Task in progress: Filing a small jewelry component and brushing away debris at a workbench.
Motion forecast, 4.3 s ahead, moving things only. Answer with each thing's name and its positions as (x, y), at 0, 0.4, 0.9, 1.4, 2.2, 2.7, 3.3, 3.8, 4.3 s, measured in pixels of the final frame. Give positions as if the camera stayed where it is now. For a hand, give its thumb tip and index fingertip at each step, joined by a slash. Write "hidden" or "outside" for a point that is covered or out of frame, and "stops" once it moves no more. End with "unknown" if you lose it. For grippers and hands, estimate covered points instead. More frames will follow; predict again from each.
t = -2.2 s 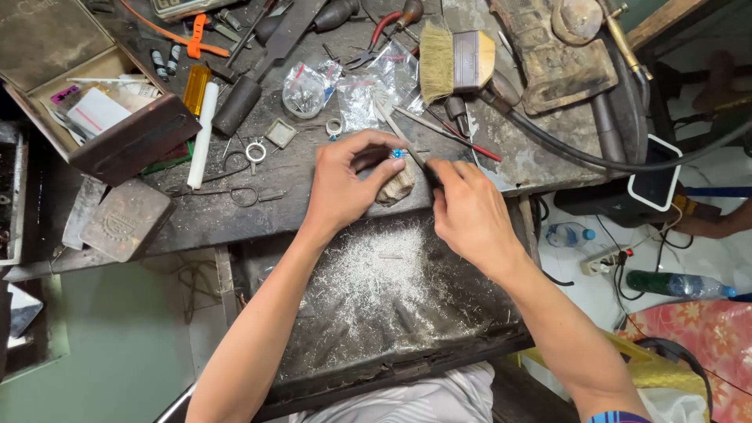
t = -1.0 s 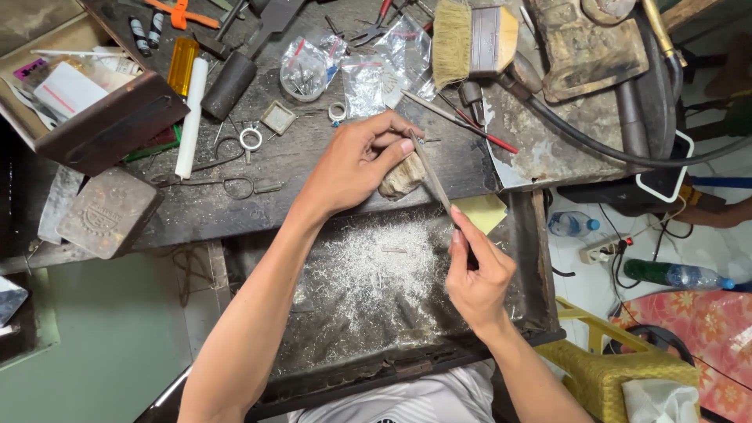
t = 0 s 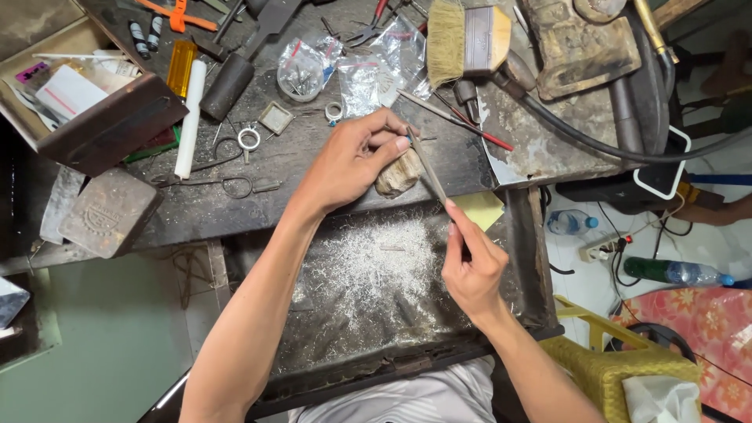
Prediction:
metal hand file: (439, 192) (407, 130) (427, 166) (440, 191) (439, 184) (444, 190) (433, 163) (406, 132) (413, 144)
right hand: (457, 226)/(447, 203) (434, 181)/(422, 154) (448, 208)/(436, 182) (455, 223)/(443, 201) (458, 222)/(446, 197) (462, 221)/(449, 198) (453, 206)/(442, 181) (437, 178)/(420, 152) (440, 192)/(425, 165)

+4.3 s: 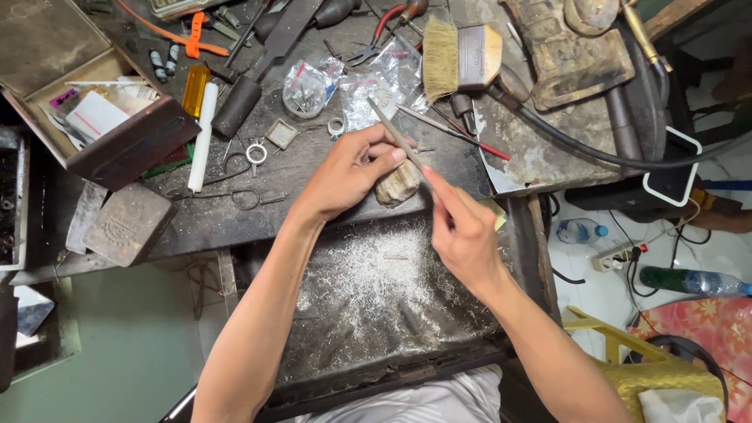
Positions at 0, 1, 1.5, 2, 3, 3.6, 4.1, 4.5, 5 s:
metal hand file: (411, 154) (440, 181) (448, 197) (440, 164) (447, 202) (447, 201) (449, 177) (420, 148) (439, 184)
left hand: (402, 151)/(412, 148) (424, 164)/(432, 152) stops
right hand: (438, 199)/(422, 173) (461, 217)/(449, 192) (464, 229)/(453, 205) (451, 189)/(441, 164) (457, 230)/(449, 205) (459, 233)/(451, 208) (461, 209)/(453, 184) (440, 192)/(432, 168) (449, 214)/(441, 190)

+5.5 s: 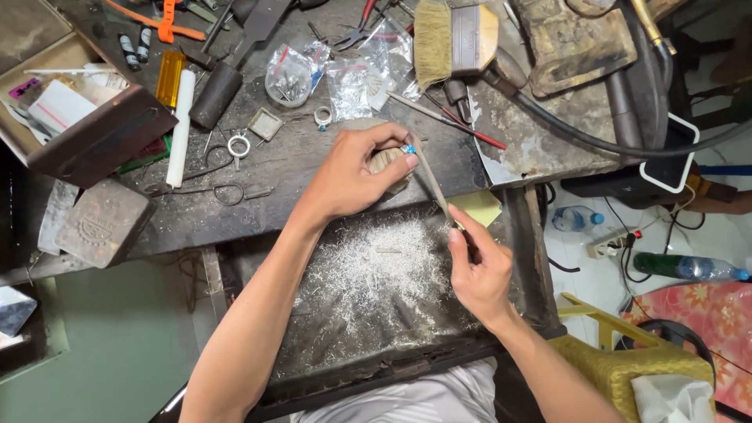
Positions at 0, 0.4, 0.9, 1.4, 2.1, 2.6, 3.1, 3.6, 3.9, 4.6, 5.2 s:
metal hand file: (441, 200) (442, 168) (434, 165) (443, 185) (434, 186) (419, 173) (429, 187) (408, 131) (421, 179) (418, 168) (419, 171)
ring with blue stone: (408, 150) (410, 150) (409, 151) (399, 136) (401, 146) (397, 144) (397, 141) (401, 142) (397, 143) hidden hidden
left hand: (412, 158)/(421, 144) (414, 158)/(423, 143) (413, 162)/(423, 146) (396, 142)/(412, 122) (395, 153)/(405, 143) (395, 146)/(405, 145) (398, 146)/(402, 151) (395, 153)/(404, 152) (394, 145)/(403, 149) stops
right hand: (455, 234)/(448, 208) (451, 194)/(443, 168) (447, 192)/(438, 165) (459, 223)/(452, 197) (449, 224)/(443, 198) (438, 212)/(426, 187) (447, 225)/(438, 202) (435, 188)/(423, 163) (439, 213)/(428, 187) stops

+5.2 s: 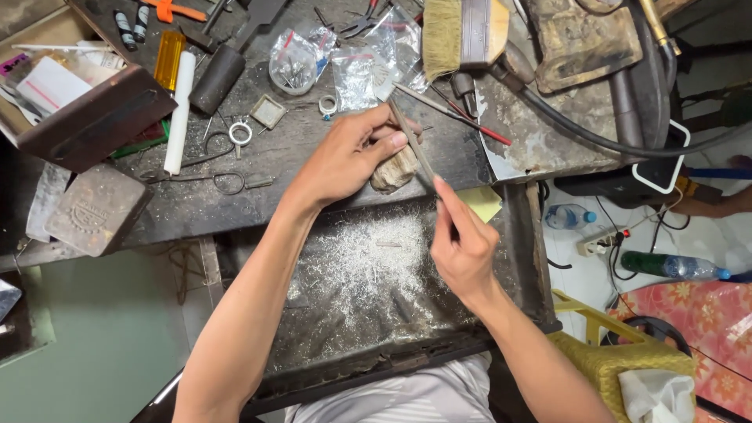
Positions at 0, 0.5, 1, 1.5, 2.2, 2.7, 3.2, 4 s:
metal hand file: (424, 163) (434, 184) (431, 165) (418, 133) (449, 158) (457, 194) (448, 200) (441, 167)
ring with blue stone: hidden (406, 134) (408, 135) (408, 135) (412, 137) (425, 154) stops
left hand: (404, 136)/(414, 136) (405, 143)/(414, 144) (403, 139)/(412, 142) (404, 138)/(411, 139) (407, 142)/(423, 134) (427, 169)/(439, 151) (426, 172)/(431, 152) (426, 170)/(433, 157)
right hand: (445, 205)/(435, 178) (451, 220)/(443, 198) (444, 203)/(438, 177) (437, 187)/(429, 158) (458, 197)/(452, 170) (471, 227)/(467, 204) (461, 238)/(457, 216) (450, 214)/(447, 191)

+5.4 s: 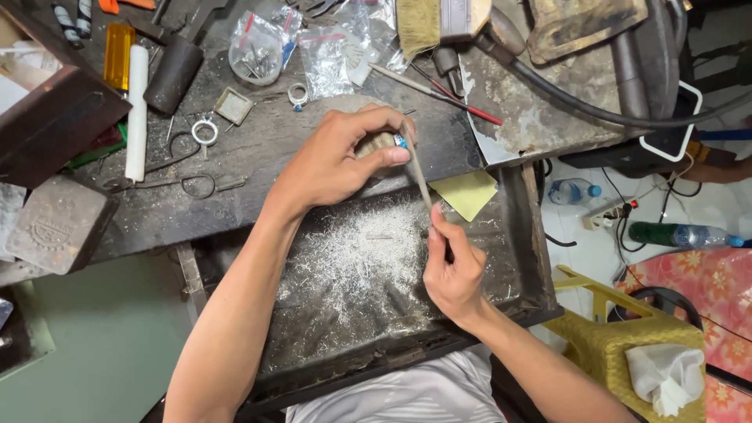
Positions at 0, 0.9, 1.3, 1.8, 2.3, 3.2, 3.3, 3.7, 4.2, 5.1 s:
metal hand file: (425, 197) (411, 121) (414, 154) (426, 185) (426, 183) (403, 123) (423, 138) (414, 158) (412, 161) (434, 148)
right hand: (434, 231)/(422, 222) (426, 188)/(412, 176) (424, 203)/(411, 191) (433, 223)/(420, 211) (438, 221)/(425, 209) (423, 180)/(407, 164) (431, 185)/(418, 166) (422, 190)/(407, 178) (423, 189)/(410, 172) (456, 162)/(448, 149)

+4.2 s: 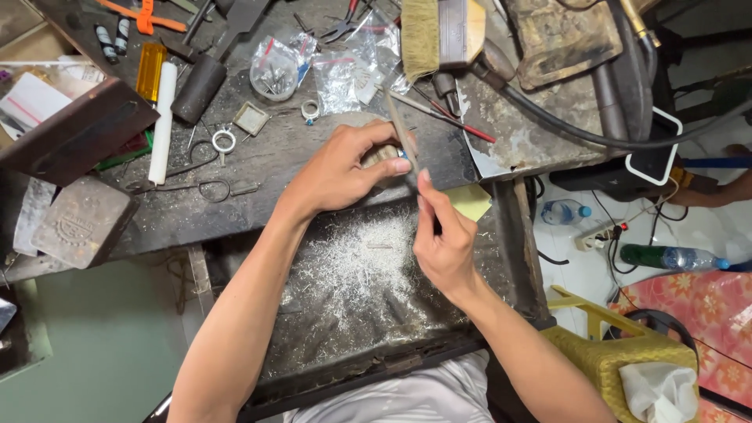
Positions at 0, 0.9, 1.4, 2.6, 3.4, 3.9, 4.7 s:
metal hand file: (412, 161) (434, 153) (422, 150) (429, 159) stops
ring with blue stone: (402, 154) (401, 156) (385, 149) (396, 141) (375, 148) (361, 131) (360, 128)
wide paintbrush: (444, 33) (444, 33) (444, 33) (444, 33) (444, 33) (432, 43) (413, 92)
left hand: (408, 166)/(417, 154) (410, 166)/(419, 148) (401, 159)/(395, 141) (383, 140)/(375, 145) (386, 153)/(375, 137) (370, 138)/(353, 112) (372, 139)/(356, 116)
right hand: (421, 196)/(409, 181) (451, 174)/(444, 161) (441, 172)/(439, 162) (394, 145)/(396, 148) (435, 60)/(508, 11) (459, 56)/(473, 34) (467, 92)/(475, 72)

